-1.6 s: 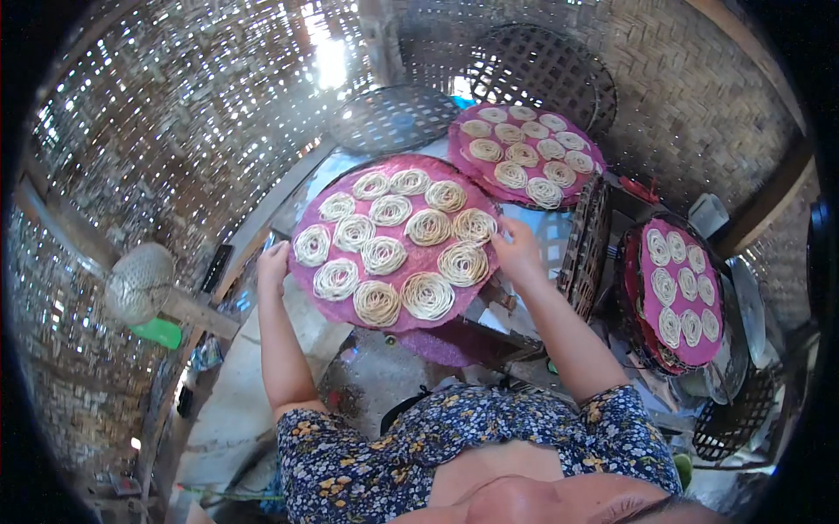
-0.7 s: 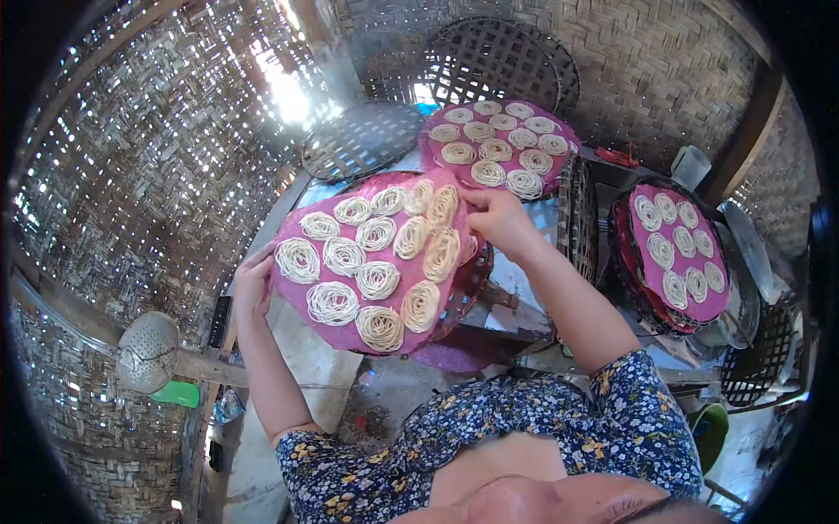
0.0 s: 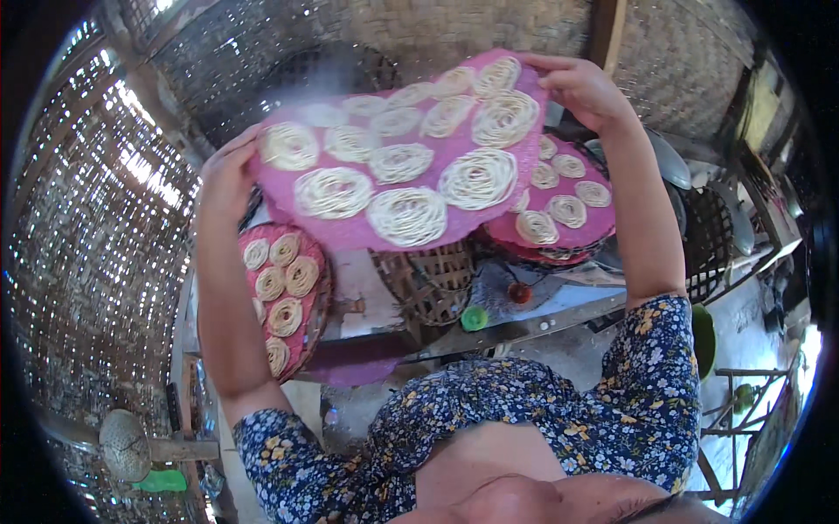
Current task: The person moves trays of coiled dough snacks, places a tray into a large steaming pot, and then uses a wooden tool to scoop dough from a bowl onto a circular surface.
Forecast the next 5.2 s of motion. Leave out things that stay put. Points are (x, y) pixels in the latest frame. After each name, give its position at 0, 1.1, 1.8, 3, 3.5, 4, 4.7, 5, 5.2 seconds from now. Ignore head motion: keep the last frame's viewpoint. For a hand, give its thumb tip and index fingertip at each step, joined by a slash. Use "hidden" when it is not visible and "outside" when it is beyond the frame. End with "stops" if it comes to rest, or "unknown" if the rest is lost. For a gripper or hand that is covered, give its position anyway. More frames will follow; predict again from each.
pink mesh sheet with dough coils: (397, 160) (538, 189) stops
small green cup: (475, 317) (475, 317) (475, 317) (475, 317) (475, 317) (475, 317) (473, 326) (479, 288) (465, 143)
small red-brown cup: (520, 293) (520, 293) (520, 293) (520, 293) (520, 293) (532, 308) (481, 321) (489, 278) (479, 134)
left hand: (252, 144)/(260, 128) (444, 167)/(446, 159) (456, 193)/(448, 176) (446, 163)/(449, 159) (464, 204)/(458, 182) (373, 309)/(369, 294) (378, 304)/(361, 284) (379, 301)/(356, 282) (377, 301)/(353, 283)
right hand: (541, 82)/(520, 62) (627, 195)/(619, 177) (626, 210)/(632, 188) (629, 211)/(626, 189) (554, 314)/(561, 298) (528, 308)/(533, 301) (479, 334)/(480, 302) (495, 299)/(486, 279) (474, 156)/(470, 134)

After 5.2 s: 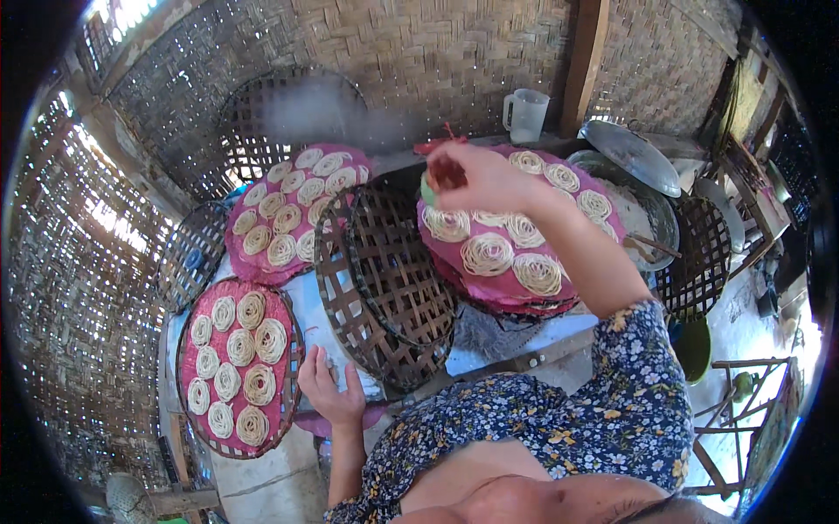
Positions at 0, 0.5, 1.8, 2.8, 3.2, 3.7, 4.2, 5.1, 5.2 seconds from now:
pink mesh sheet with dough coils: (519, 225) (519, 225) (519, 225) (520, 220) (529, 196) (267, 248) (225, 362) (238, 369) (238, 369)
small green cup: (431, 189) (462, 157) (623, 161) (626, 233) (573, 200) (414, 132) (410, 150) (400, 191) (461, 200)
small red-brown cup: (447, 173) (451, 143) (632, 148) hidden hidden hidden hidden (430, 165) (480, 175)
left hand: (348, 365)/(319, 351) (342, 372)/(316, 359) (329, 367)/(310, 353) (417, 187)/(406, 173) (403, 131)/(393, 114) (149, 250)/(135, 233) (160, 382)/(146, 372) (250, 424)/(237, 422) (322, 410)/(304, 407)
right hand: (442, 203)/(437, 173) (451, 158)/(455, 147) (625, 156)/(615, 144) (614, 210)/(614, 216) (629, 140)/(626, 143) (374, 111)/(388, 116) (252, 271)/(257, 260) (430, 212)/(403, 159) (483, 213)/(463, 169)

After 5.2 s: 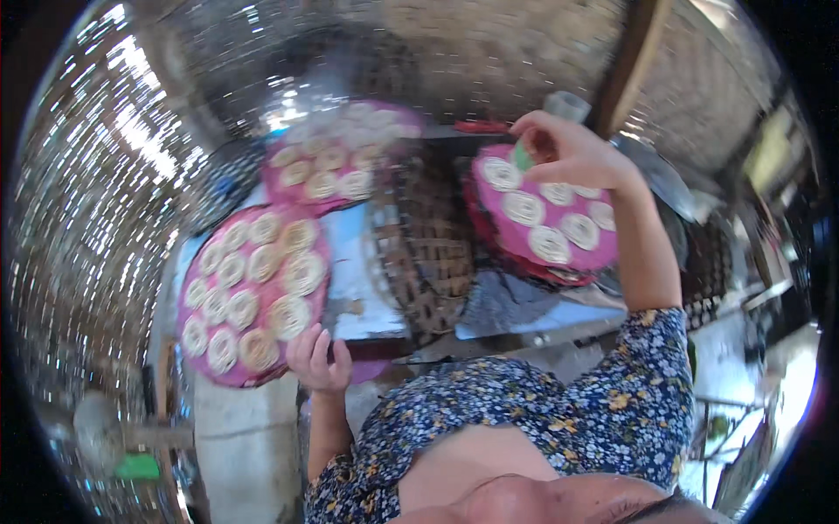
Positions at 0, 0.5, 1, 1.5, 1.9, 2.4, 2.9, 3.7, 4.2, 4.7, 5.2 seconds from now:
small green cup: (523, 156) (499, 230) (512, 225) stops
small red-brown cup: (539, 143) (498, 220) (591, 167) (608, 186) (600, 174) (592, 160) (620, 193) stops
large bamboo lattice tray: (416, 246) (416, 246) (416, 246) (416, 246) (416, 246) (416, 246) (416, 246) (459, 195) (440, 227) stops
dark-rimmed bamboo lattice tray: (434, 227) (434, 227) (434, 227) (434, 227) (434, 227) (434, 227) (434, 227) (468, 187) (457, 219) stops
left hand: (338, 341)/(323, 333) (353, 308)/(331, 293) (342, 312)/(323, 295) (350, 308)/(331, 292) (350, 312)/(334, 296) (350, 311)/(337, 294) (354, 313)/(348, 295) (387, 298)/(382, 281) (399, 302)/(390, 277) (408, 333)/(390, 301) unknown
right hand: (533, 176)/(523, 138) (498, 244)/(498, 219) (571, 183)/(587, 177) (596, 173)/(607, 172) (582, 167)/(584, 165) (584, 161)/(586, 157) (541, 269)/(530, 255) (481, 305)/(478, 280) (486, 381)/(479, 374) (506, 432)/(504, 426) (485, 380)/(483, 369)

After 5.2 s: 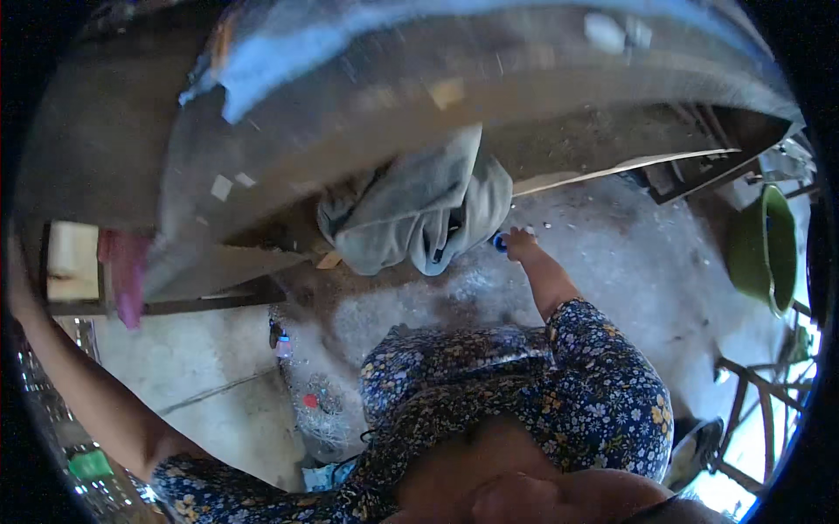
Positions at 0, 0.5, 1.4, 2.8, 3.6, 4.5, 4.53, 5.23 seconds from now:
small blue cup: (501, 241) (516, 257) hidden hidden hidden hidden hidden hidden
right hand: (513, 259)/(507, 240) (518, 266)/(515, 242) (584, 315)/(598, 297) (344, 439)/(289, 393) unknown

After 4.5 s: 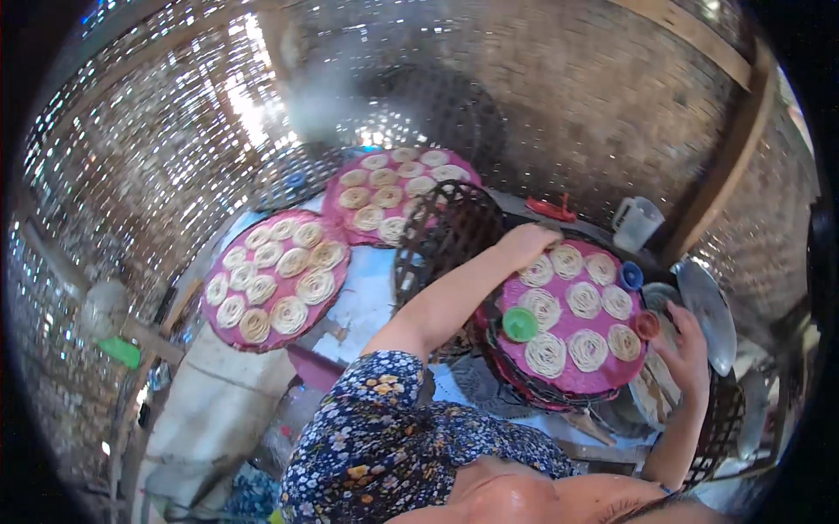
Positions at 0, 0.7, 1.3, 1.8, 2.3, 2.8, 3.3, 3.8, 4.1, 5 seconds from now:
pink mesh sheet with dough coils: (277, 279) (277, 279) (269, 285) (207, 289) (439, 217) (580, 275) (574, 292) (567, 302) stops
bamboo tray with red liner and dough coils: (278, 284) (278, 284) (272, 291) (210, 295) (437, 233) (571, 289) (566, 307) (559, 316) stops
left hand: (542, 251)/(559, 239) (188, 341)/(201, 339) (212, 321)/(224, 308) (148, 350)/(157, 330) (278, 236)/(303, 219) (472, 243)/(501, 240) (485, 260)/(500, 251) (487, 276)/(494, 264) (492, 288)/(495, 274) (506, 396)/(507, 412)
right hand: (655, 347)/(673, 307) (638, 395)/(650, 358) (592, 416)/(610, 373) (558, 425)/(576, 381) (521, 420)/(545, 369) (686, 400)/(662, 363) (677, 394)/(644, 369) (678, 401)/(642, 377) (676, 401)/(641, 379) (615, 408)/(596, 408)

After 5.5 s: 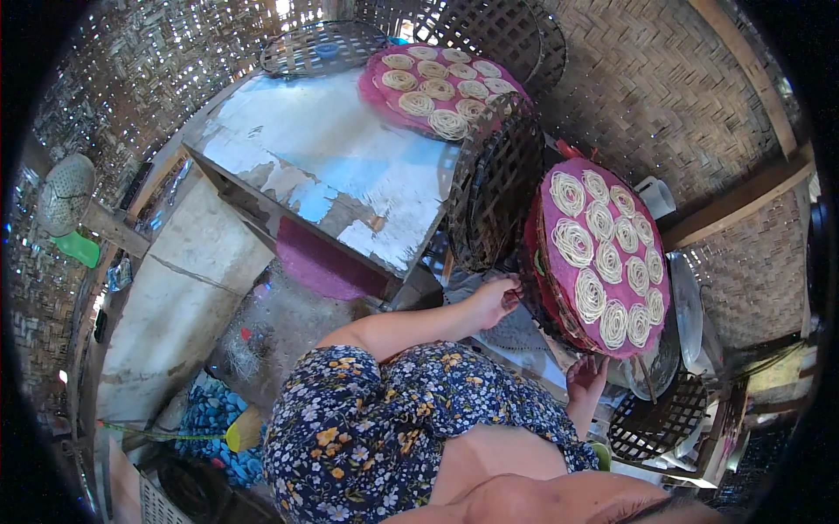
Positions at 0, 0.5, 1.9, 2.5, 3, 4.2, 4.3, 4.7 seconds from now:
dark bamboo lattice tray: (658, 417) (658, 417) (658, 417) (658, 417) (658, 417) (671, 431) (668, 433) (665, 418)
thin dark lifting strap: (515, 293) (505, 257) (451, 214) (467, 213) (552, 238) (457, 275) (467, 273) (456, 288)
thin dark lifting cord: hidden hidden (658, 318) (711, 256) (654, 279) (654, 298) stops
left hand: (515, 282)/(516, 280) (489, 215)/(491, 211) (428, 141)/(445, 128) (460, 123)/(466, 112) (586, 178)/(593, 166) (412, 239)/(430, 211) (424, 234)/(440, 208) (440, 262)/(446, 239)
right hand: (609, 357)/(593, 357) (633, 333)/(618, 316) (689, 337)/(685, 319) (752, 268)/(744, 257) (659, 264)/(669, 244) (683, 455)/(687, 450) (680, 464)/(683, 455) (682, 484)/(690, 475)

